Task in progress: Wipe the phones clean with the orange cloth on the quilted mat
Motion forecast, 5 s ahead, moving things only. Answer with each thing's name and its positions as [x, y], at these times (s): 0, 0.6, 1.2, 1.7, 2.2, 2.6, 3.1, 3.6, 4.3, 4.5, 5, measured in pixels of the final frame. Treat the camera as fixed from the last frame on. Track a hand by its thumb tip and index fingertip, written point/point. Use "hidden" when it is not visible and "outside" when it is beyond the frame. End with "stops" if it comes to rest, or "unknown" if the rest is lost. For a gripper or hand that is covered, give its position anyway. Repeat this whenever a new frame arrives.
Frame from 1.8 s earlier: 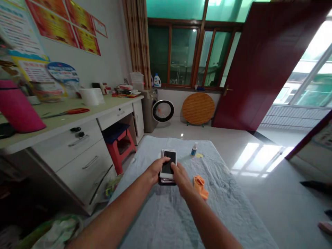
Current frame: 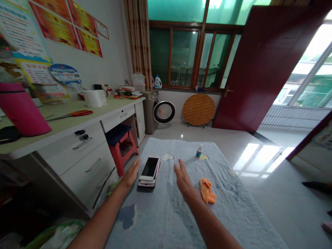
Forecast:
white smartphone: [150, 168] [150, 168] [150, 168] [153, 166] [152, 166] [153, 166] [181, 181] [183, 186] [186, 185] stops
orange cloth: [207, 191] [207, 191] [207, 191] [204, 187] [202, 182] [202, 181] [202, 181] [202, 180] [190, 190] [190, 188] [191, 183]
left hand: [141, 161]/[142, 159] [137, 171]/[140, 168] [140, 170]/[144, 171] [160, 176]/[146, 162] [159, 174]/[146, 167] [156, 172]/[146, 166] [182, 190]/[176, 176] [188, 206]/[179, 178] [189, 202]/[183, 181] stops
right hand: [176, 164]/[179, 159] [212, 174]/[213, 168] [214, 170]/[214, 166] [205, 183]/[203, 182] [204, 184]/[201, 180] [204, 184]/[200, 182] [204, 183]/[200, 181] [204, 182]/[201, 175] [191, 193]/[189, 192] [191, 190]/[189, 189] [193, 184]/[191, 187]

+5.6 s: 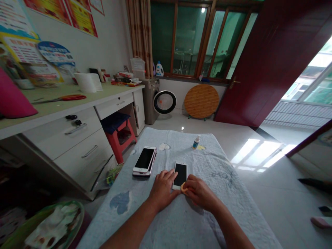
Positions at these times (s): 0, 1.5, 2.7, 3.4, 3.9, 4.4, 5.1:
orange cloth: [184, 187] [184, 173] [181, 161] [184, 162] [173, 162] [173, 171] [185, 187]
left hand: [180, 192]/[178, 173] [178, 189]/[178, 171] [179, 190]/[178, 172] [180, 189]/[177, 171] [181, 189]/[178, 173] [179, 189]/[173, 163] [180, 191]/[178, 171]
right hand: [186, 190]/[184, 194] [185, 174]/[183, 174] [181, 159]/[180, 161] [185, 160]/[183, 161] [174, 160]/[173, 162] [174, 170]/[172, 173] [189, 186]/[183, 188]

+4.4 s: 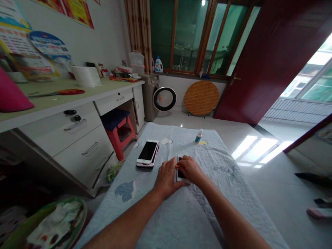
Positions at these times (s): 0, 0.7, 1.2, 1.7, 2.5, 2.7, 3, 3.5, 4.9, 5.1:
orange cloth: [177, 167] [191, 182] [186, 167] [181, 174] [183, 157] [181, 156] [180, 167] [187, 173] [187, 154] [182, 153]
left hand: [184, 183]/[177, 158] [185, 186]/[182, 166] [185, 186]/[183, 166] [184, 183]/[180, 165] stops
right hand: [179, 166]/[176, 168] [195, 181]/[189, 183] [186, 168]/[183, 168] [184, 177]/[180, 178] [184, 156]/[183, 157] [182, 156]/[180, 158] [180, 168]/[179, 170] [189, 174]/[184, 175] [188, 154]/[186, 154] [183, 153]/[181, 154]

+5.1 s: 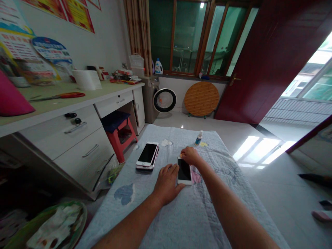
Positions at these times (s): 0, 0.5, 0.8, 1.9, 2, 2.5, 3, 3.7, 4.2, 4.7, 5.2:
white smartphone: [185, 171] [184, 171] [184, 171] [184, 171] [184, 171] [184, 167] [184, 171] [184, 171] [184, 173] [179, 174] [184, 170]
orange cloth: [182, 155] [184, 155] [191, 162] [191, 186] [190, 187] [192, 185] [194, 183] [185, 161] [178, 157] [176, 170] [183, 173]
left hand: [184, 185]/[180, 167] [185, 184]/[180, 167] [184, 185]/[180, 167] [179, 180]/[182, 167] [177, 177]/[183, 171] [179, 177]/[184, 172] [178, 177]/[183, 170] [183, 183]/[182, 170] [183, 183]/[181, 175] [183, 180]/[174, 168] [182, 182]/[179, 165]
right hand: [183, 155]/[181, 155] [184, 155]/[183, 155] [191, 157]/[190, 159] [192, 186]/[191, 188] [191, 187]/[190, 187] [178, 185]/[178, 185] [195, 182]/[194, 184] [186, 159]/[185, 160] [179, 157]/[178, 158] [176, 175]/[176, 173] [186, 172]/[181, 174]

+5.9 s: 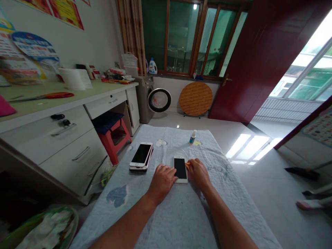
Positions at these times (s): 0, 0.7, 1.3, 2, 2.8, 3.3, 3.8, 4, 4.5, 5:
white smartphone: [180, 169] [180, 169] [177, 165] [169, 164] [175, 172] [175, 170] [178, 172] [177, 172] [177, 176] [178, 172]
orange cloth: [187, 165] [188, 167] [184, 177] [185, 172] [179, 169] [178, 184] [183, 166] [182, 160] [171, 159] [182, 159]
left hand: [177, 178]/[178, 171] [185, 187]/[179, 169] [183, 177]/[177, 168] [168, 174]/[165, 160] [175, 185]/[172, 172] [177, 184]/[173, 169] stops
right hand: [189, 163]/[187, 165] [189, 168]/[186, 170] [183, 168]/[179, 170] [186, 167]/[184, 163] [182, 170]/[179, 168] [180, 185]/[177, 186] [184, 166]/[181, 167] [184, 160]/[181, 161] [172, 157]/[172, 159] [184, 157]/[182, 158]

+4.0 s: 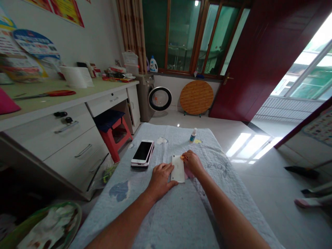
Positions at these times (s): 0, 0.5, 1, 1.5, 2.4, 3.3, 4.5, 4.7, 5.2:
orange cloth: [183, 158] [172, 156] [183, 156] [186, 174] [180, 168] [175, 154] [177, 162] [176, 156] [171, 156]
left hand: [177, 183]/[176, 166] [177, 182]/[176, 167] [178, 183]/[176, 167] [178, 182]/[176, 168] [177, 182]/[175, 168] [177, 182]/[175, 167] [177, 182]/[176, 167] [178, 183]/[176, 168] [176, 181]/[168, 157]
right hand: [184, 158]/[181, 158] [172, 154]/[172, 156] [184, 155]/[183, 156] [186, 167]/[185, 169] [180, 168]/[179, 170] [176, 154]/[176, 155] [177, 161]/[177, 164] [177, 155]/[176, 157] [172, 157]/[171, 159]

